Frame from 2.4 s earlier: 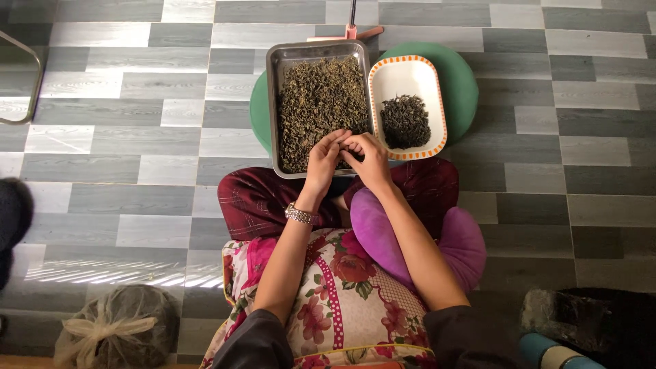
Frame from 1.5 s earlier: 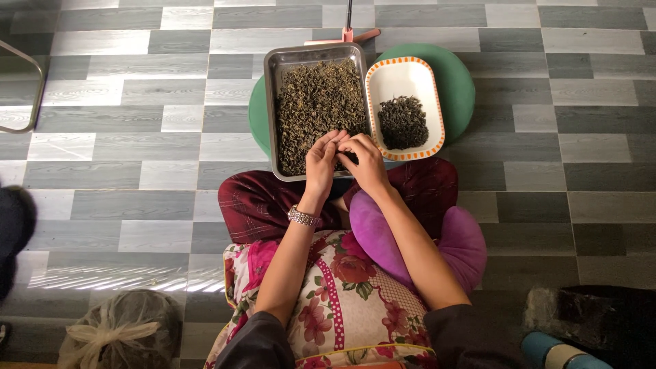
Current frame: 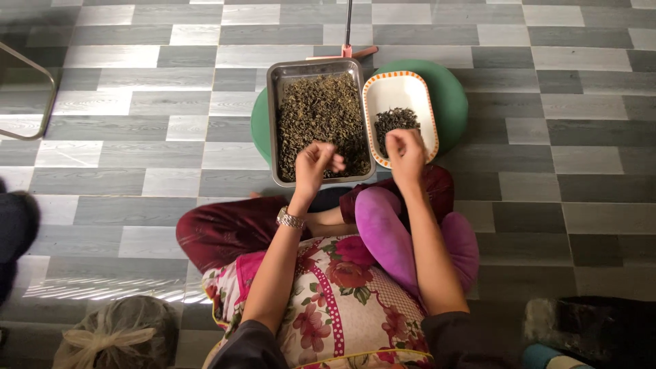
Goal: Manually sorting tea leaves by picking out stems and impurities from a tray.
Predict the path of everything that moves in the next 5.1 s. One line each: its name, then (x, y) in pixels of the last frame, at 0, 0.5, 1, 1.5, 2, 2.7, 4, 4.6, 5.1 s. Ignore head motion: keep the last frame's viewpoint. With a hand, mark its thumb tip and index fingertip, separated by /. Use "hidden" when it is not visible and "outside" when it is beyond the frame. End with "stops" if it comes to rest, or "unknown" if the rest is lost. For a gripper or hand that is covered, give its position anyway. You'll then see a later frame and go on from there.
left hand: (329, 146)/(334, 150) (329, 165)/(328, 160) (323, 167)/(323, 152) (325, 162)/(322, 146) (319, 164)/(320, 147) (308, 164)/(311, 151) (325, 169)/(324, 149) (314, 162)/(308, 149) (312, 167)/(311, 156)
right hand: (386, 136)/(389, 134) (330, 160)/(333, 161) (324, 162)/(328, 163) (353, 140)/(352, 143) (336, 158)/(339, 164) (312, 175)/(310, 168) (329, 167)/(329, 165) (343, 150)/(343, 142) (339, 149)/(334, 139)

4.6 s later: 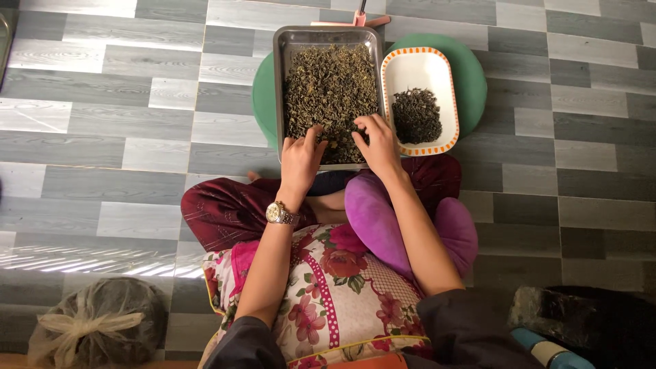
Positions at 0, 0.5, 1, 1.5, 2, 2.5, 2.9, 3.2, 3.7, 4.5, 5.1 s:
small clump of dark tea leaves: hidden hidden hidden hidden (352, 124) (353, 125) (355, 134) (347, 139) (347, 140) (335, 157) (319, 150)
left hand: (325, 142)/(320, 128) (323, 147)/(323, 136) (326, 151)/(327, 143) (324, 151)/(326, 141) (319, 146)/(317, 133) (322, 148)/(318, 132) (328, 151)/(326, 139) (337, 153)/(335, 146) (329, 142)/(328, 137) (315, 147)/(333, 140) (301, 142)/(324, 123)
right hand: (355, 130)/(356, 121) (350, 128)/(345, 117) (348, 127)/(341, 116) (344, 128)/(342, 122) (352, 129)/(350, 119) (357, 128)/(349, 117) (365, 120)/(348, 118) (367, 121)/(344, 125) (370, 123)/(348, 122) (372, 124)/(329, 130) (330, 146)/(330, 144)

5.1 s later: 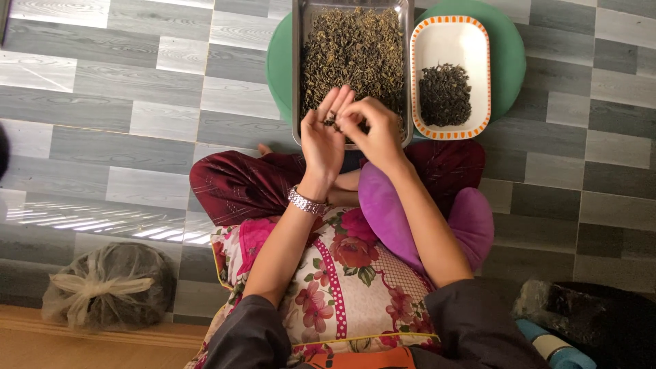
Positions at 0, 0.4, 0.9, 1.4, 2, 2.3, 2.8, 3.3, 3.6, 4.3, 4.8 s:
left hand: (310, 109)/(337, 88) (312, 112)/(334, 88) (310, 109)/(335, 88) (308, 106)/(333, 85) (361, 138)/(379, 97) (346, 130)/(363, 111) (341, 116)/(352, 120) (327, 111)/(341, 112) (334, 113)/(346, 113) stops
right hand: (342, 117)/(342, 114) (331, 127)/(337, 123) (338, 122)/(335, 119) (367, 91)/(368, 86) (361, 104)/(346, 106) (410, 82)/(406, 104) (440, 80)/(441, 79) (359, 132)/(365, 100) (351, 135)/(358, 104) (359, 109)/(357, 98) (370, 96)/(367, 86)

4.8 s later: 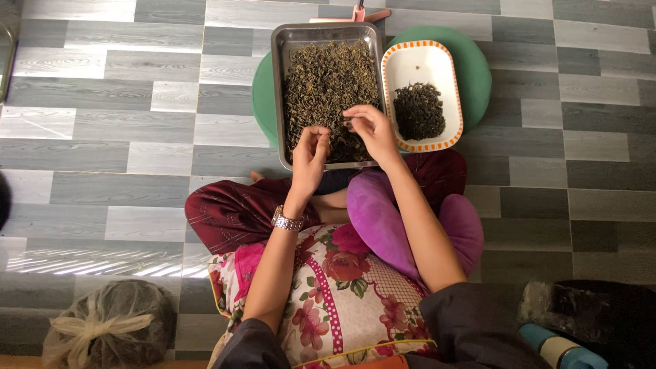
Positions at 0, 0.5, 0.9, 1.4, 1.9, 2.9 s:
left hand: (322, 135)/(329, 132) (329, 136)/(329, 131) (346, 134)/(342, 128) (345, 134)/(342, 130) (338, 132)/(334, 132) (336, 133)/(341, 126)
right hand: (351, 118)/(347, 110) (365, 112)/(354, 107) (353, 118)/(343, 113) (348, 120)/(338, 116) (354, 116)/(345, 112) (348, 118)/(337, 116)

